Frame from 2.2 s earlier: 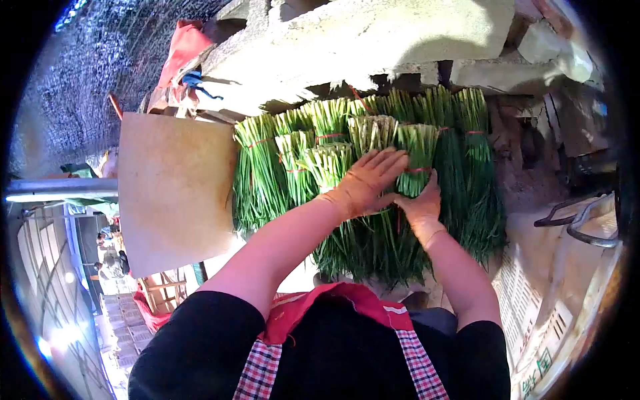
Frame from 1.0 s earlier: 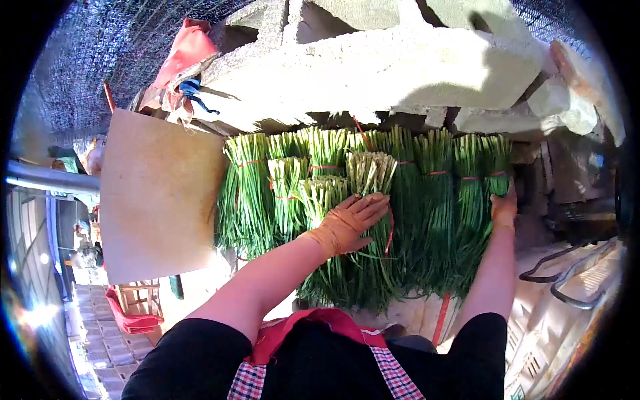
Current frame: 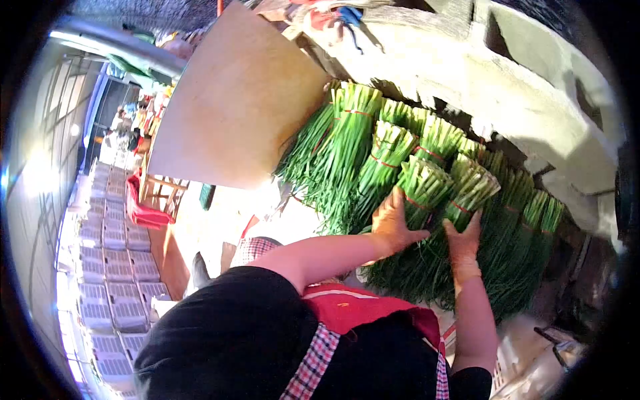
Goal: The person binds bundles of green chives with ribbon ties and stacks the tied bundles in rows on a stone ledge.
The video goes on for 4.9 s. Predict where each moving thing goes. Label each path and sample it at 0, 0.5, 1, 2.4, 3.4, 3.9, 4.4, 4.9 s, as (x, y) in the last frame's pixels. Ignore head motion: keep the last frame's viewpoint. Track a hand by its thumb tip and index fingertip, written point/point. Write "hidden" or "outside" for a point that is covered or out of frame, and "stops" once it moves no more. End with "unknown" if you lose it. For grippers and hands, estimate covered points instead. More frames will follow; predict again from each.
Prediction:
tied chive bundle: (455, 215) (460, 235) (528, 274) (458, 360) (458, 352) stops
tied chive bundle: (412, 210) (395, 210) (411, 230) (443, 199) (466, 292) (443, 268) (429, 256) (440, 253)
left hand: (423, 235)/(395, 185) (403, 221)/(390, 195) (403, 230)/(402, 202) (447, 158)/(455, 152) (458, 304)/(484, 276) (424, 284)/(449, 254) (413, 266)/(438, 238) (420, 260)/(443, 236)
right hand: (446, 222)/(480, 207) (458, 236)/(487, 228) (537, 258)/(557, 255) (439, 387)/(450, 372) (440, 345)/(447, 351) (449, 322)/(453, 322) (459, 338)/(461, 332) (440, 337)/(441, 338)

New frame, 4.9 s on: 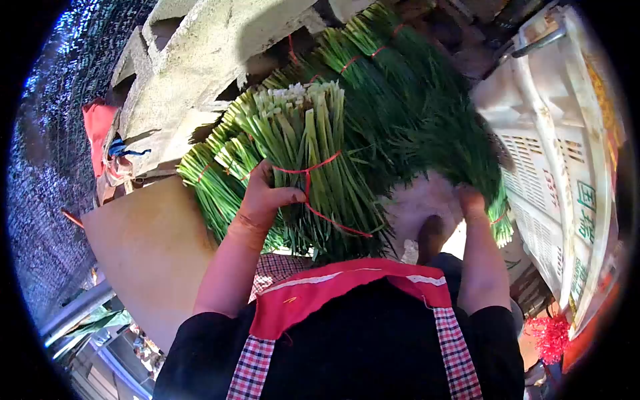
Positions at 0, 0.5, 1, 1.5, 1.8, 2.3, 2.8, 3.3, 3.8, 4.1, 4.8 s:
tied chive bundle: (315, 170) (293, 180) (278, 193) (279, 192) (281, 188) (384, 149) (453, 196) (443, 195) (454, 187) (457, 178) hidden
tied chive bundle: (242, 165) (242, 165) (242, 165) (242, 165) (242, 165) (242, 165) (242, 165) (242, 165) (242, 165) (242, 165) (234, 197)
left hand: (303, 197)/(297, 161) (282, 209)/(276, 176) (270, 224)/(263, 189) (273, 224)/(265, 187) (273, 217)/(268, 185) (401, 181)/(402, 142) (423, 202)/(446, 166) (343, 173)/(347, 137) (335, 187)/(331, 152) (301, 207)/(286, 183) (244, 204)/(223, 185)
right hand: (457, 188)/(459, 186) (402, 181)/(414, 176) (377, 164)/(382, 157) (378, 148)/(379, 147) (385, 156)/(382, 157) (437, 180)/(421, 134) (486, 224)/(479, 201) (477, 229)/(470, 210) (455, 200)/(467, 195) (473, 195)/(464, 194) (275, 217)/(277, 177)

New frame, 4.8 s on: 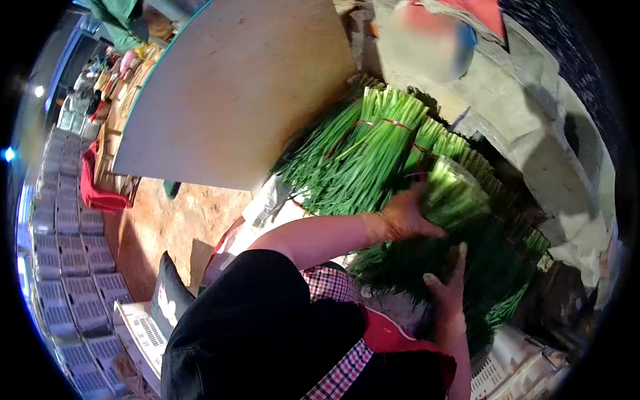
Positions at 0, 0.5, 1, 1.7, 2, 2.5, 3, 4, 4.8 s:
tied chive bundle: (435, 215) (463, 286) (460, 291) (459, 295) (455, 292) (454, 304) (446, 305) (445, 306) (446, 321)
tied chive bundle: (372, 152) (365, 154) (328, 110) stops
tied chive bundle: (325, 145) (325, 145) (337, 142) (354, 138) (348, 131) (354, 134) stops
tied chive bundle: (420, 150) (420, 150) (420, 150) (420, 150) (420, 150) (396, 160) (372, 148) (379, 150) (379, 150)
tied chive bundle: (423, 197) (423, 197) (423, 197) (423, 197) (423, 197) (423, 197) (423, 197) (401, 173) (412, 172)
left hand: (440, 237)/(431, 187) (403, 159)/(371, 117) (344, 96)/(331, 69) (380, 143)/(353, 113) (368, 116)/(363, 89) (422, 171)/(393, 134) (391, 147)/(378, 112) (423, 167)/(407, 129) (491, 221)/(474, 185)
right hand: (432, 269)/(456, 248) (456, 307)/(466, 298) (454, 301)/(467, 295) (446, 310)/(469, 305) (446, 306)/(463, 302) (441, 318)/(464, 315) (430, 330)/(462, 319) (424, 324)/(451, 314) (424, 340)/(443, 333)

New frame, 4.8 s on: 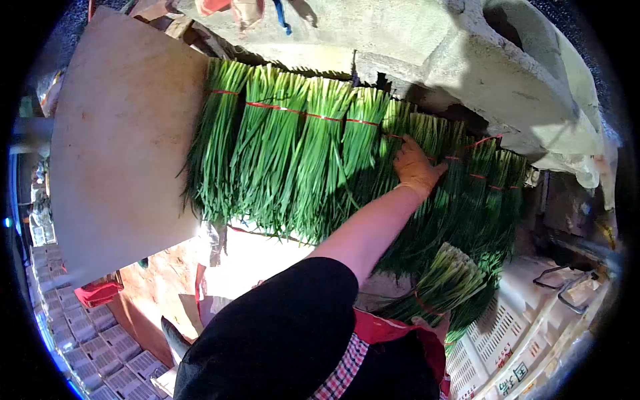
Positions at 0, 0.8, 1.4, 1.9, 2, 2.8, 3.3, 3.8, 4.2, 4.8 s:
tied chive bundle: (432, 292) (455, 303) (449, 310) hidden hidden (408, 333) (410, 337) (412, 350) stops
left hand: (440, 167)/(403, 135) (436, 149)/(408, 120) (453, 323)/(468, 247) outside/(476, 391) outside/(475, 367) (388, 323)/(393, 325) (392, 323)/(400, 326) (352, 353)/(381, 343) outside outside
right hand: (413, 320)/(436, 302) (426, 330)/(450, 311) (438, 315)/(455, 298) outside outside outside outside outside outside outside

